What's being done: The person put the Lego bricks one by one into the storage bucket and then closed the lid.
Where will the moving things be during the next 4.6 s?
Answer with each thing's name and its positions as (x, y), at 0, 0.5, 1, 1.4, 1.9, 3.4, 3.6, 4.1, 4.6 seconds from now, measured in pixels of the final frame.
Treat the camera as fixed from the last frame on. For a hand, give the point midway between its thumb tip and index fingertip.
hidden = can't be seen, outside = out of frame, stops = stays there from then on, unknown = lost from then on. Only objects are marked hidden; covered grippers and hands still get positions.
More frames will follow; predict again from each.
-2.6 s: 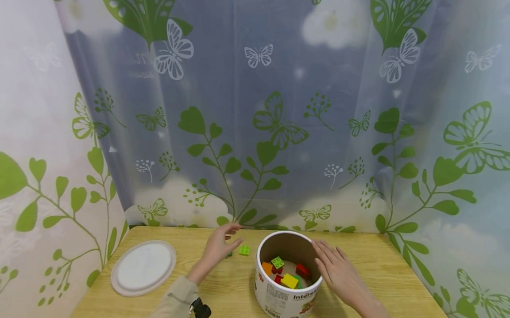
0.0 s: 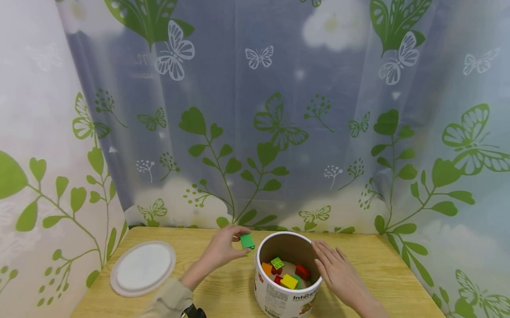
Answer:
dark green Lego brick: (247, 241) (272, 242) (284, 246) (288, 249) (285, 267) stops
left hand: (251, 238) (275, 239) (286, 243) (289, 245) (289, 238) (249, 238) (247, 242) (248, 246) (247, 248)

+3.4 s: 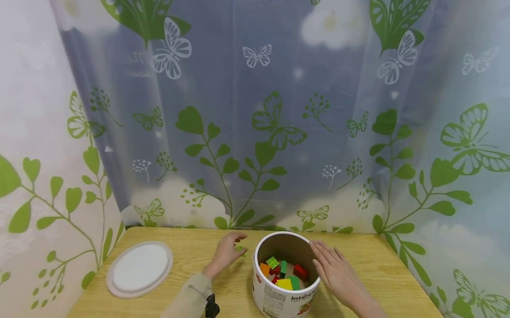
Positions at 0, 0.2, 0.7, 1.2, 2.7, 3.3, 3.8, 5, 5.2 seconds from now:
lime green Lego brick: (240, 248) (240, 248) (242, 251) (239, 252) (245, 250) (271, 251) (282, 254) hidden hidden
left hand: (247, 238) (245, 242) (246, 246) (245, 248) (252, 246) (276, 247) (286, 249) (284, 244) (282, 242)

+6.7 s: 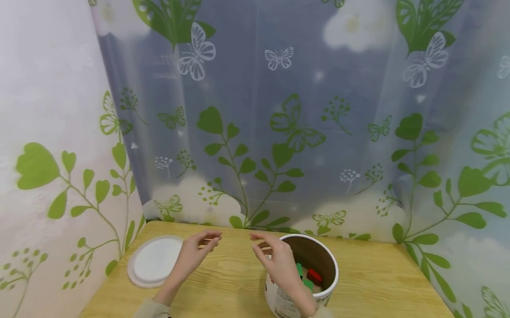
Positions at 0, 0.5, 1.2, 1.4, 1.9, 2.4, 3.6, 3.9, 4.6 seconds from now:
round white bucket lid: (158, 261) (158, 261) (158, 261) (159, 261) (168, 262) (185, 264) (198, 271) (199, 266) (200, 246)
left hand: (223, 232) (169, 242) (134, 259) (135, 259) (146, 259) (163, 259) (175, 262) (174, 257) (175, 236)
right hand: (251, 236) (224, 243) (223, 252) (225, 252) (227, 253) (229, 255) (229, 258) (229, 256) (233, 237)

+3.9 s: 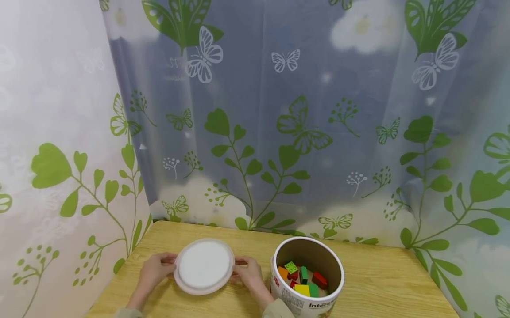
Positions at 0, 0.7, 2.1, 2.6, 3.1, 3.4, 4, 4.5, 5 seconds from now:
round white bucket lid: (204, 266) (206, 247) (257, 238) (276, 243) (282, 243) (286, 243) (294, 230) (298, 241) (304, 249)
left hand: (180, 257) (181, 236) (227, 225) (244, 227) (249, 230) (251, 230) (257, 224) (264, 225) (270, 230)
right hand: (234, 257) (238, 238) (290, 230) (308, 235) (316, 239) (317, 240) (327, 235) (329, 234) (333, 243)

